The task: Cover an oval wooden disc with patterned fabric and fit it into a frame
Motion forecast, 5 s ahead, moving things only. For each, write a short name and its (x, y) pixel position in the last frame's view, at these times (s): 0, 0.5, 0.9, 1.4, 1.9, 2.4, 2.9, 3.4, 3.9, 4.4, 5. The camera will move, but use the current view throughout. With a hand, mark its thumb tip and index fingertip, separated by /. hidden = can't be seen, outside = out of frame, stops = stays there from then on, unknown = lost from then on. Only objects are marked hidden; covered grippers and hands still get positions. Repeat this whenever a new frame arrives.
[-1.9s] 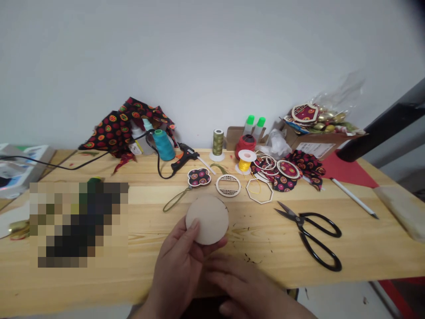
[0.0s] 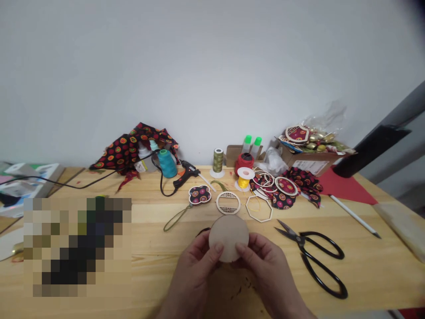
oval wooden disc: (228, 238) (232, 249) (232, 244) (229, 253) (219, 247) (217, 244) (219, 249) (220, 254) stops
black-handled scissors: (311, 251) (311, 251) (311, 251) (311, 251) (311, 251) (309, 253) (287, 267) (259, 271) (260, 272) (262, 275) (264, 267)
left hand: (223, 240)/(225, 229) (227, 247)/(231, 238) (234, 255)/(231, 237) (237, 257)/(234, 241) (225, 243)/(226, 240) (221, 241)/(224, 238) (224, 245)/(227, 241) (227, 249)/(228, 241) (227, 253)/(229, 243) (228, 254)/(229, 245) (225, 251)/(224, 240)
right hand: (237, 242)/(234, 240) (241, 231)/(241, 236) (244, 226)/(241, 234) (236, 229)/(237, 239) (320, 253)/(311, 241) (316, 262)/(313, 247) (284, 276)/(283, 272) (254, 290)/(250, 271) (250, 288)/(256, 286) (246, 290)/(257, 292) (251, 275)/(268, 282)

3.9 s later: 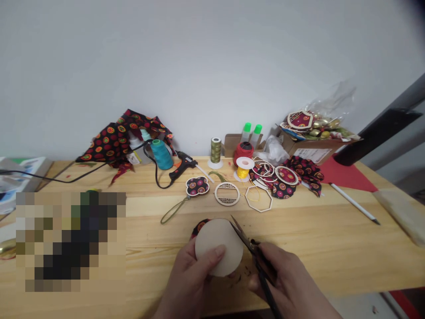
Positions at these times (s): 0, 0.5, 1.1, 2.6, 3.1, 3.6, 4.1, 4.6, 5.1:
right hand: (249, 279)/(256, 276) (245, 281)/(257, 282) (251, 265)/(267, 272) (254, 268)/(268, 264) (256, 263)/(267, 259) (254, 268)/(267, 267) (254, 269)/(270, 280) (257, 265)/(267, 259) (252, 273)/(270, 280)

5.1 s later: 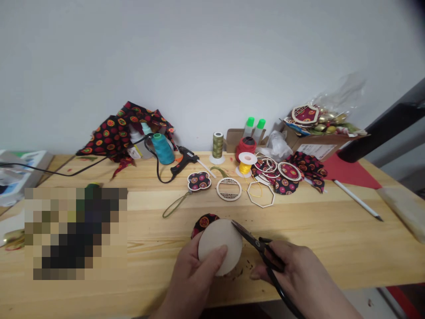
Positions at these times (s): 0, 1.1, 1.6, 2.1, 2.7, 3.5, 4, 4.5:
oval wooden disc: (220, 247) (220, 250) (219, 247) (209, 235) (217, 242) (234, 251) (238, 260) (242, 261)
black-handled scissors: (267, 256) (267, 252) (270, 248) (267, 253) (278, 246) (298, 240) stops
left hand: (228, 244)/(228, 231) (228, 246)/(229, 233) (227, 242)/(225, 230) (215, 231)/(216, 222) (223, 239)/(226, 231) (234, 247)/(233, 235) (221, 235)/(227, 246) (224, 243)/(232, 250)
right hand: (254, 266)/(272, 274) (260, 254)/(270, 255) (262, 245)/(277, 254) (264, 252)/(269, 245) (285, 252)/(277, 238) (246, 238)/(242, 242) (246, 241)/(246, 252) (251, 243)/(254, 259)

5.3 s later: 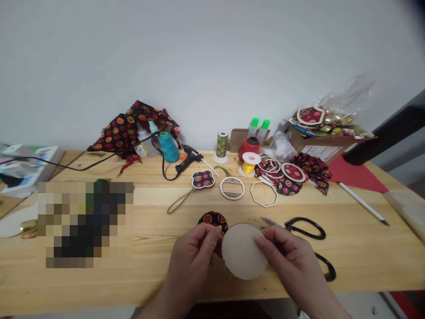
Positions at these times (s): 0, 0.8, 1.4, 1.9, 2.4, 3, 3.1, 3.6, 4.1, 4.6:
oval wooden disc: (245, 251) (241, 262) (248, 245) (206, 210) (199, 206) (185, 202) (186, 202) (177, 199) (188, 194) (227, 189)
black-handled scissors: (300, 237) (300, 237) (300, 237) (295, 237) (332, 228) stops
round piece of black patterned fabric: (212, 224) (212, 224) (212, 224) (212, 224) (212, 224) (205, 239) (203, 244) (227, 234) (232, 224) (236, 213)
left hand: (220, 229)/(223, 247) (223, 244)/(231, 241) (217, 228)/(220, 258) (196, 212)/(198, 210) (190, 209)/(191, 200) (178, 210)/(178, 200) (179, 210)/(178, 200) (168, 206)/(169, 196) (178, 201)/(177, 192) (224, 186)/(224, 185)
right hand: (257, 236)/(259, 253) (249, 250)/(256, 267) (260, 231)/(259, 245) (292, 240)/(283, 226) (341, 231)/(327, 219) (214, 230)/(207, 227) (211, 235)/(206, 234) (238, 234)/(228, 240) (211, 301)/(213, 310) (235, 212)/(239, 210)

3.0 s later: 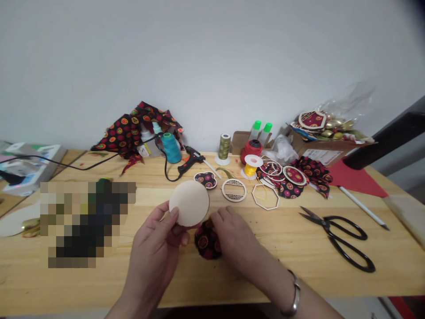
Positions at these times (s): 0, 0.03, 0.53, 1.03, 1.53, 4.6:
oval wooden disc: (189, 203) (191, 203) (182, 199) (193, 195) (230, 191) (245, 230)
round piece of black patterned fabric: (209, 240) (207, 245) (232, 235) (237, 227) (241, 218) hidden
clear glue bottle with green cap: (265, 136) (265, 136) (265, 136) (265, 136) (265, 136) (278, 112)
left hand: (183, 211)/(182, 201) (184, 211)/(183, 200) (174, 207)/(174, 197) (183, 202)/(182, 193) (228, 187)/(227, 186) (232, 225)/(234, 227)
right hand: (217, 232)/(210, 228) (214, 236)/(209, 235) (241, 236)/(232, 242) (216, 303)/(218, 312) (239, 213)/(243, 212) (280, 107)/(280, 115)

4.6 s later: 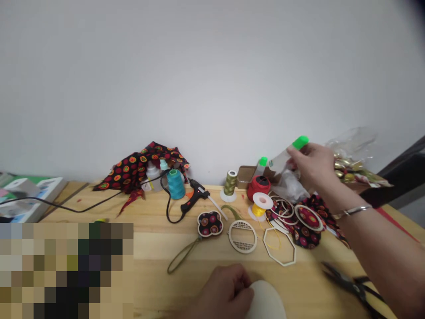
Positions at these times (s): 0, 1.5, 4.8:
oval wooden disc: (264, 306) (246, 300) outside
clear glue bottle with green cap: (288, 155) (305, 302) outside
left hand: (247, 295)/(250, 299) (231, 281)/(231, 280) unknown
right hand: (289, 150)/(289, 157) (304, 291)/(309, 297) outside

